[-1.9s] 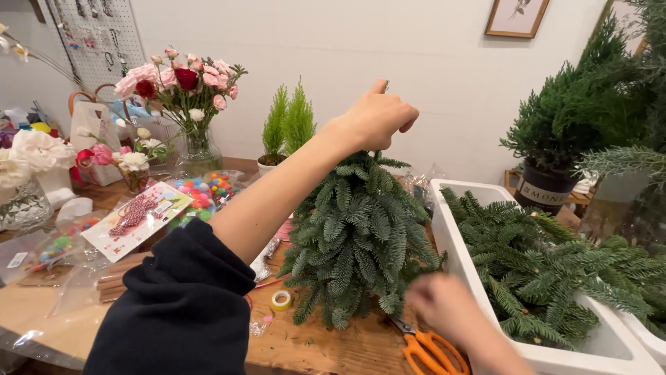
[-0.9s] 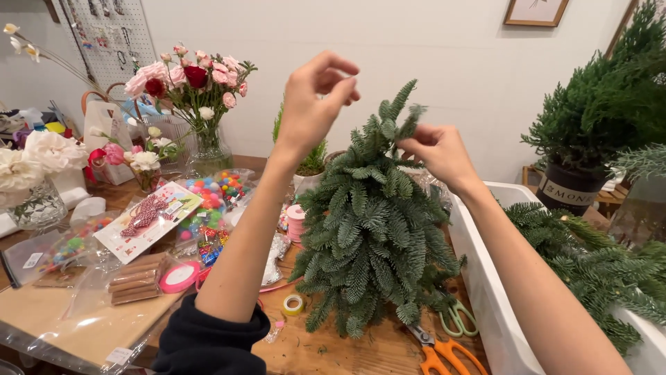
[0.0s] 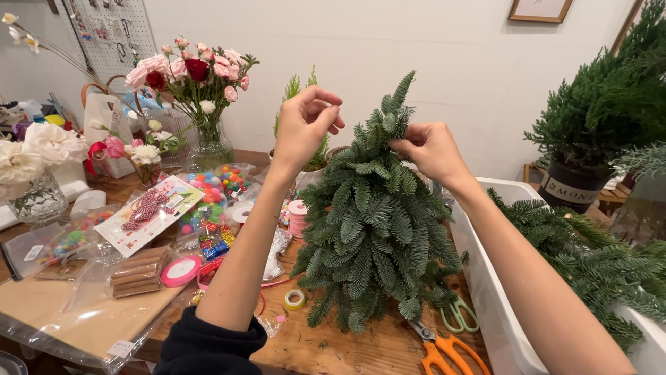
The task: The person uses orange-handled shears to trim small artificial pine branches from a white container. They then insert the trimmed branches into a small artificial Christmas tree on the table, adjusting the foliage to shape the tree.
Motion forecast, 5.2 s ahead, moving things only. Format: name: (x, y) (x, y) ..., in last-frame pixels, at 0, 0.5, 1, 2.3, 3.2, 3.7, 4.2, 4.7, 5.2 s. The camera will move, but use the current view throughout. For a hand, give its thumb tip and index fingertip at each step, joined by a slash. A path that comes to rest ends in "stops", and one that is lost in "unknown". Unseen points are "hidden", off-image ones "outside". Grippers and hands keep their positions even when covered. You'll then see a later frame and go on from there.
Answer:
left hand: (334, 110)/(343, 103) (336, 123)/(341, 114) (388, 132)/(384, 109) (379, 116)/(374, 112) (380, 118)/(375, 116) (375, 116)/(370, 117) (378, 117)/(372, 117) (399, 141)/(418, 112) (421, 112)/(441, 106)
right hand: (392, 146)/(397, 149) (389, 147)/(396, 151) (383, 148)/(393, 152) (387, 152)/(398, 155) (391, 153)/(403, 155) (387, 153)/(398, 155) (387, 155)/(400, 156) (421, 158)/(414, 143) outside/(444, 365)

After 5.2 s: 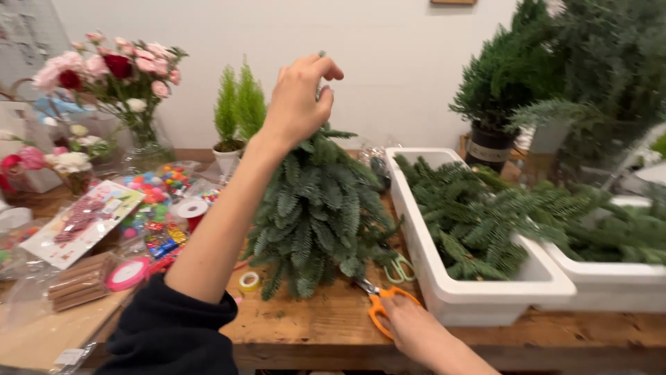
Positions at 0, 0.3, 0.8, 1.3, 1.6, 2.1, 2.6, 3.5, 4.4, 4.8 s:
orange-handled shears: (383, 302) (386, 303) (385, 303) (386, 305) (387, 313) (509, 327) (605, 253) (527, 231) (507, 233) (527, 231)
small pine branch: hidden hidden hidden hidden hidden (480, 213) (483, 195) (481, 181) (487, 185) (491, 200)
left hand: (324, 88)/(339, 82) (332, 91)/(352, 81) (319, 99)/(327, 105) (321, 101)/(326, 100) (414, 115)/(420, 119) (457, 221)/(475, 209) (474, 192)/(480, 186) (459, 179)/(461, 165) (493, 185)/(499, 157) (500, 180)/(501, 157)
right hand: (379, 319)/(382, 307) (395, 325)/(392, 301) (400, 326)/(390, 296) (378, 322)/(381, 294) (391, 328)/(399, 294) (495, 354)/(471, 301) (584, 251)/(579, 235) (514, 205)/(499, 227) (499, 242)/(515, 223) (516, 241)/(536, 222)

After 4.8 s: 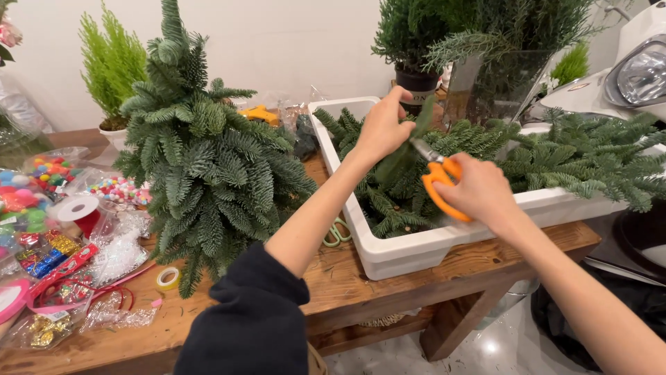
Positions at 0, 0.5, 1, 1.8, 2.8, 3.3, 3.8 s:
orange-handled shears: (440, 175) (459, 174) (465, 202) outside outside (607, 144) (557, 137)
large pine branch: (588, 159) (588, 159) (588, 159) (588, 159) outside outside (660, 32)
left hand: (412, 125)/(411, 99) (365, 172)/(363, 173) (474, 129)/(473, 130) (633, 229)/outside (661, 83)/(645, 84) (607, 15)/(610, 14) (594, 14)/(594, 9)
right hand: (431, 187)/(448, 164) (443, 189)/(451, 169) (445, 226)/(465, 186) outside (636, 272)/(651, 264) (583, 140)/(583, 142) (560, 133)/(557, 124)

